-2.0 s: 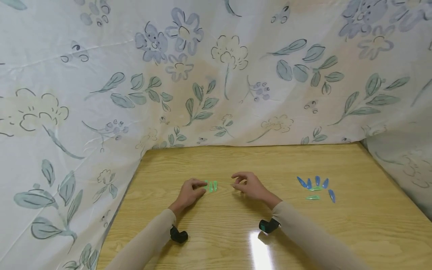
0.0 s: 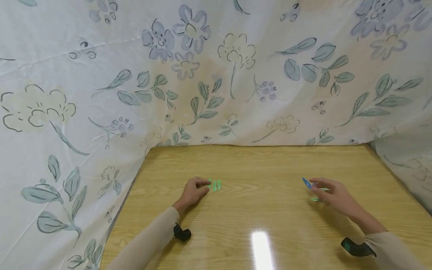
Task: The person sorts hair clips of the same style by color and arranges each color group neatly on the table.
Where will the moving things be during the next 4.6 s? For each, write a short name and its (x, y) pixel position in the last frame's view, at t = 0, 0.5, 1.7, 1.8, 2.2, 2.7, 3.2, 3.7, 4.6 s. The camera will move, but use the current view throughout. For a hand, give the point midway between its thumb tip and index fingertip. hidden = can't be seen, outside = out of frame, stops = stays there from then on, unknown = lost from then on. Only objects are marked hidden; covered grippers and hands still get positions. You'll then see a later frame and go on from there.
green hair clip: (322, 190) (322, 190) (319, 192) (319, 192) (322, 196) (316, 191) (274, 187) (248, 186) (225, 186)
right hand: (314, 185) (330, 190) (318, 191) (319, 192) (324, 198) (316, 187) (275, 184) (248, 186) (226, 187)

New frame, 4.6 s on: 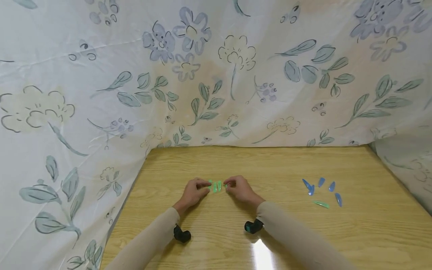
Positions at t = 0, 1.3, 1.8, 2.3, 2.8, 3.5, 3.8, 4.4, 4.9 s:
right hand: (226, 187) (224, 188) (224, 188) (224, 189) (228, 187) (244, 189) (251, 190) (273, 194) (299, 197)

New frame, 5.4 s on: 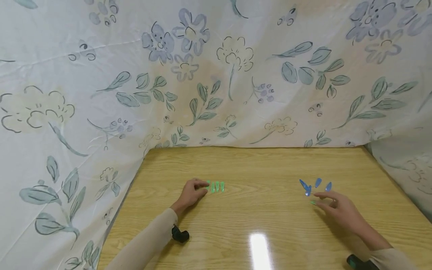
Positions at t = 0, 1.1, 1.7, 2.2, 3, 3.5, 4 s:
green hair clip: (317, 203) (319, 206) (317, 196) (308, 193) (285, 187) (257, 185) (239, 186)
right hand: (317, 199) (322, 208) (317, 194) (309, 190) (286, 184) (258, 183) (240, 185)

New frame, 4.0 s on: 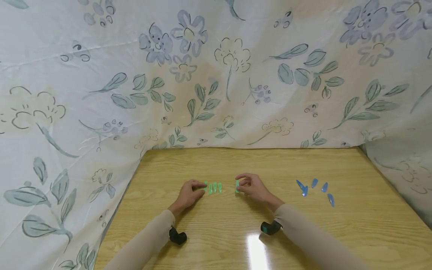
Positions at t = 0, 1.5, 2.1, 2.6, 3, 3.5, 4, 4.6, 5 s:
green hair clip: (237, 186) (224, 185) stops
left hand: (207, 189) (206, 186) (207, 189) (207, 189) (205, 185) (207, 174) (221, 172) (244, 173) (256, 177)
right hand: (238, 184) (223, 186) (224, 188) (224, 188) (225, 183) (235, 176) (250, 178) (269, 178) (281, 179)

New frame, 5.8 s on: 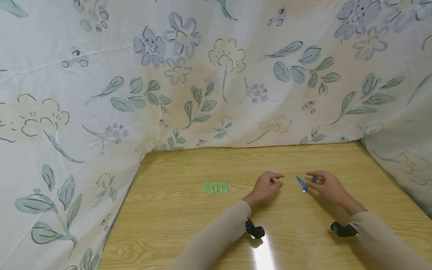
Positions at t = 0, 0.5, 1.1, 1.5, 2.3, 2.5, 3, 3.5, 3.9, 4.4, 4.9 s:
blue hair clip: (300, 181) (300, 181) (300, 181) (300, 181) (298, 180) (297, 181) (295, 182) (295, 182) (295, 182) (291, 180) (283, 174)
left hand: (286, 180) (299, 183) (300, 185) (306, 184) (304, 185) (302, 186) (301, 183) (302, 182) (301, 183) (296, 181) (286, 172)
right hand: (308, 179) (313, 181) (318, 178) stops

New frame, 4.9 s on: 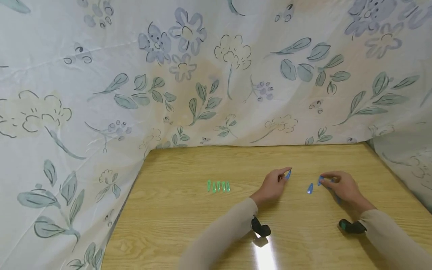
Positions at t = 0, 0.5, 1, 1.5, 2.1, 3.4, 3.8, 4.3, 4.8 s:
blue hair clip: (288, 175) (263, 168) (247, 173) (222, 183) (205, 197) stops
left hand: (291, 173) (268, 166) (250, 171) (224, 183) (208, 197) stops

